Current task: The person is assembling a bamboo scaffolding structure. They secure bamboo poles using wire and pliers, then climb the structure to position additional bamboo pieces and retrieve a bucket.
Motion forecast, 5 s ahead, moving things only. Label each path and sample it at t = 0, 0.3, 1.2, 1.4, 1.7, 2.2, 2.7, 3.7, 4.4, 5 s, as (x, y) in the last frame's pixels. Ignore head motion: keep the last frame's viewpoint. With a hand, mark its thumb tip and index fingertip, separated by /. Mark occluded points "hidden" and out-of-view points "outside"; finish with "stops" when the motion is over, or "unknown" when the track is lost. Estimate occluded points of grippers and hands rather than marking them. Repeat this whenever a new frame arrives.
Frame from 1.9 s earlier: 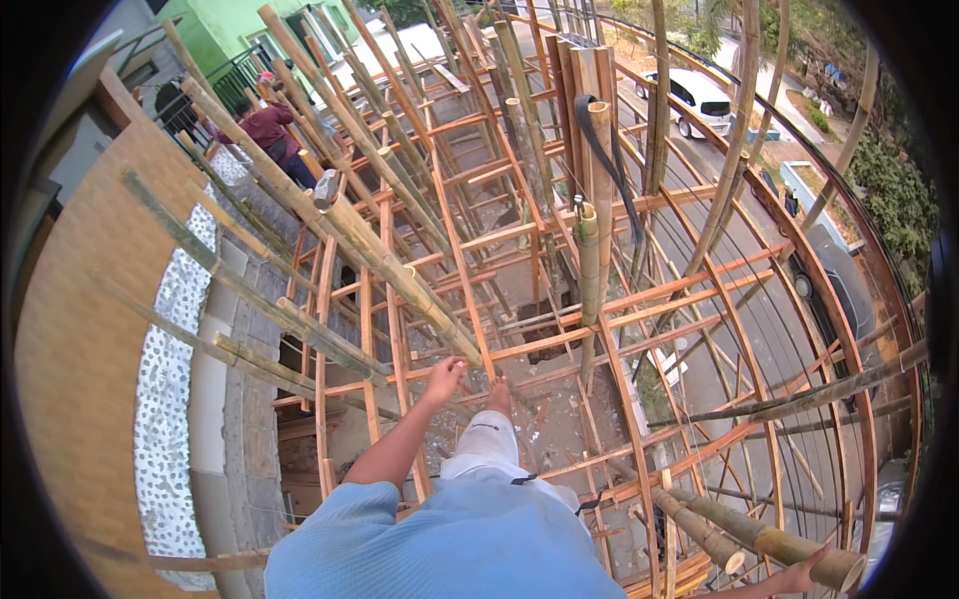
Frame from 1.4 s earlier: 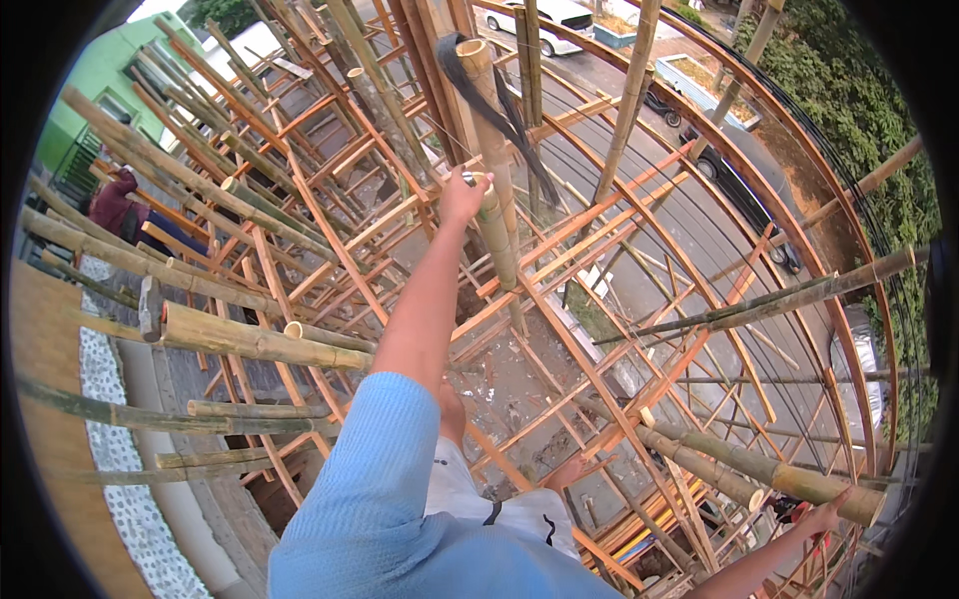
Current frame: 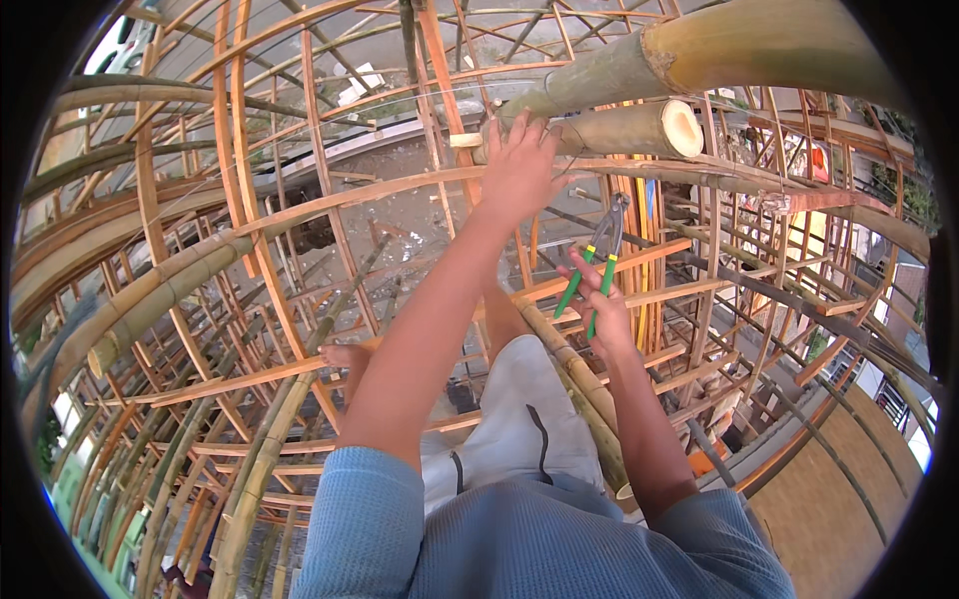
green-handled pliers: (602, 255) (591, 221) (557, 210) (546, 210) (527, 208) (542, 216) (552, 218) (562, 220) (552, 224) (555, 234)
left hand: (564, 152)/(546, 135) (568, 172)/(557, 166) (556, 168)/(550, 171) (555, 168)/(548, 172) (549, 172)/(541, 174) (593, 158)/(593, 182) (592, 168)/(585, 193) (596, 169)/(594, 183) (579, 170)/(572, 195) (560, 156)/(568, 185)
right hand: (580, 295)/(569, 262) (579, 262)/(574, 229) (543, 235)/(553, 222) (520, 229)/(528, 223) (501, 222)/(512, 216) (536, 254)/(532, 237) (604, 269)/(610, 260) (580, 226)/(570, 234) (567, 227)/(576, 220) (553, 266)/(548, 248)

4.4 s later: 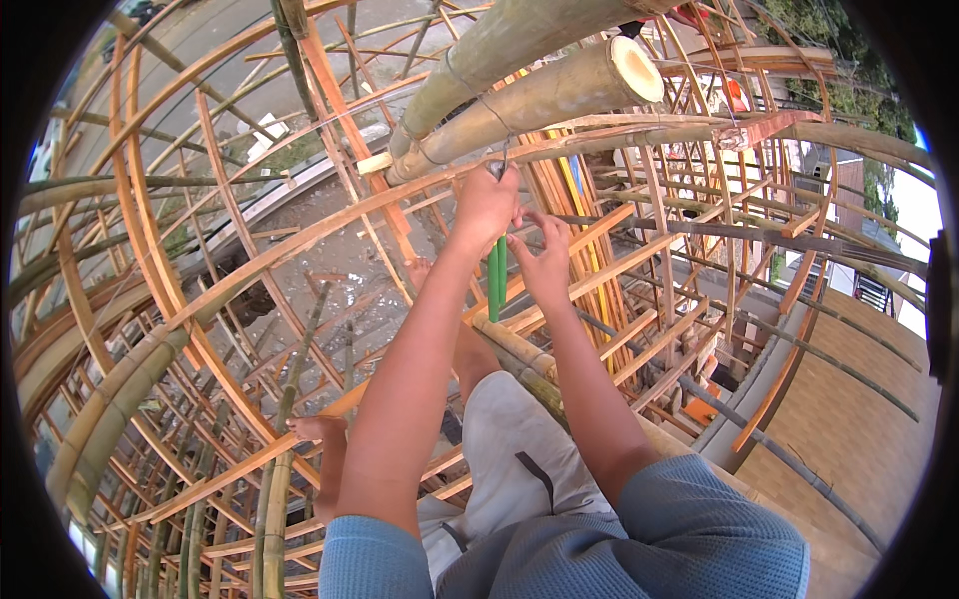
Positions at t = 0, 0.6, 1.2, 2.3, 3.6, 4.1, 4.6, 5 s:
green-handled pliers: (499, 240) (505, 251) (505, 288) (516, 217) (530, 226) (517, 247) (528, 240) (556, 238)
left hand: (515, 164)/(513, 197) (487, 152)/(505, 186) (512, 179)/(525, 188) (497, 182)/(495, 161) (551, 168)/(542, 183) (537, 164)/(531, 184) (551, 163)/(557, 186) (555, 161)/(554, 180)
right hand: (514, 235)/(522, 223) (511, 287)/(499, 267) (529, 340)/(490, 322) (512, 255)/(516, 234) (507, 281)/(518, 269) (545, 275)/(539, 252) (553, 255)/(522, 276) (540, 279)/(546, 256)

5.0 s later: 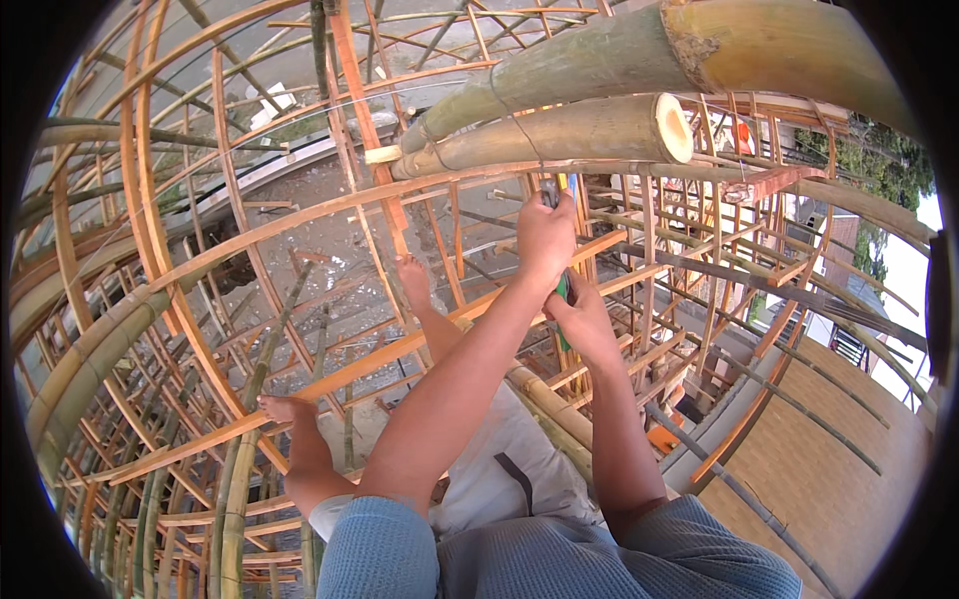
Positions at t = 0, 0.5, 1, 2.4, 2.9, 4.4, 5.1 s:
right hand: (537, 300)/(544, 276) (528, 289)/(534, 285) (536, 302)/(541, 264) (551, 298)/(540, 277) (556, 284)/(520, 299) (522, 282)/(532, 278) (532, 285)/(540, 280)

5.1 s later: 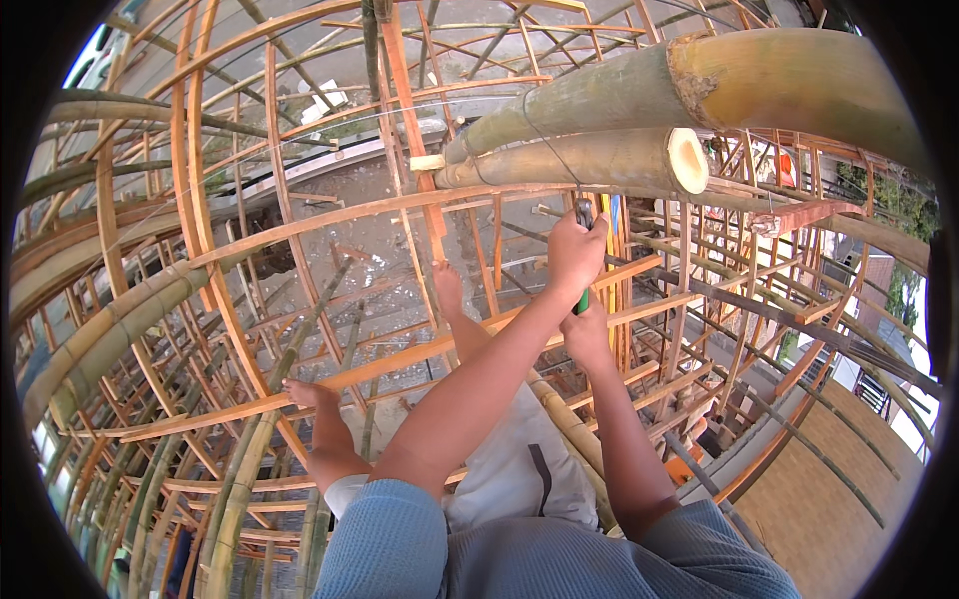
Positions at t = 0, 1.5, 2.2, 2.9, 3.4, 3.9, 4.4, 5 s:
green-handled pliers: (583, 265) (570, 285) (581, 278) (517, 332) (626, 374) (668, 296) (593, 251) (574, 261)
left hand: (603, 210)/(596, 230) (600, 213)/(581, 243) (580, 222)/(591, 239) (462, 292)/(490, 307) (609, 344)/(619, 340) (592, 230)/(590, 235) (561, 223)/(557, 218) (548, 233)/(547, 194)
right hand: (553, 302)/(561, 298) (566, 322)/(560, 303) (571, 323)/(578, 289) (549, 368)/(562, 324) (621, 421)/(601, 409) (656, 345)/(647, 304) (595, 291)/(595, 246) (562, 288)/(565, 283)

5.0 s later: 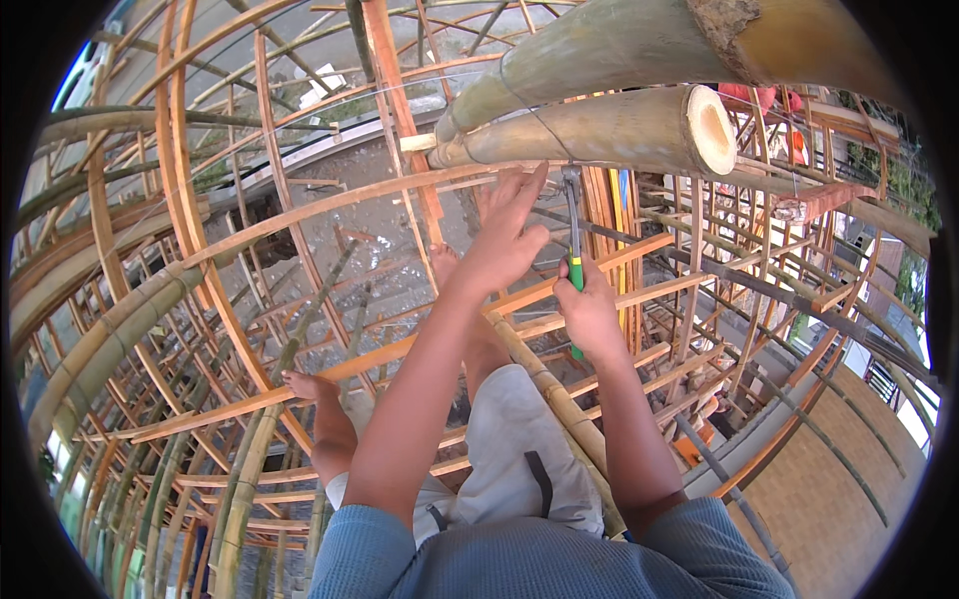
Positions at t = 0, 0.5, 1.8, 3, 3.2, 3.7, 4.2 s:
left hand: (544, 221)/(542, 174) (650, 102)/outside (623, 222)/(604, 250) (606, 187)/(618, 224) (611, 195)/(594, 238) (612, 194)/(595, 231) (612, 205)/(601, 242)
right hand: (561, 282)/(566, 276) (548, 293)/(557, 291) (593, 304)/(579, 308) (594, 343)/(566, 308) (597, 327)/(567, 306) (548, 296)/(584, 280) (548, 317)/(586, 299)

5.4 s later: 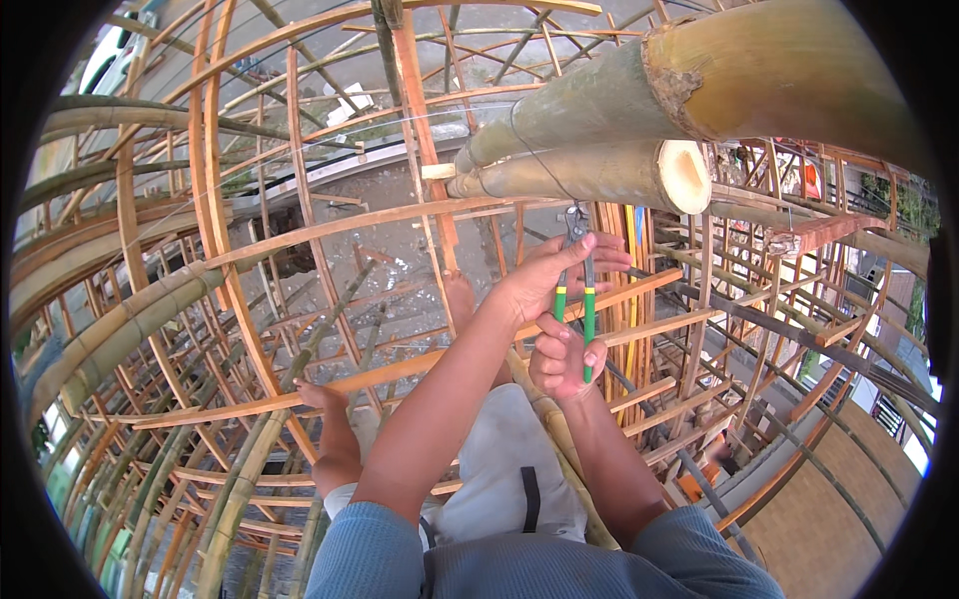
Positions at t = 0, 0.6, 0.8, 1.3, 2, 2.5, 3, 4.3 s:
green-handled pliers: (575, 285) (600, 279) (586, 277) (582, 282) (586, 289) (545, 327) (421, 341) outside
left hand: (592, 226)/(598, 246) (612, 224)/(613, 261) (608, 223)/(602, 263) (607, 242)/(594, 258) (601, 231)/(597, 264) (602, 261)/(588, 270) (397, 296)/(396, 308) outside
right hand: (593, 363)/(568, 336) (585, 343)/(625, 324) (569, 320)/(591, 319) (567, 350)/(569, 333) (574, 361)/(597, 307) (537, 370)/(521, 383) (504, 368)/(499, 361) unknown

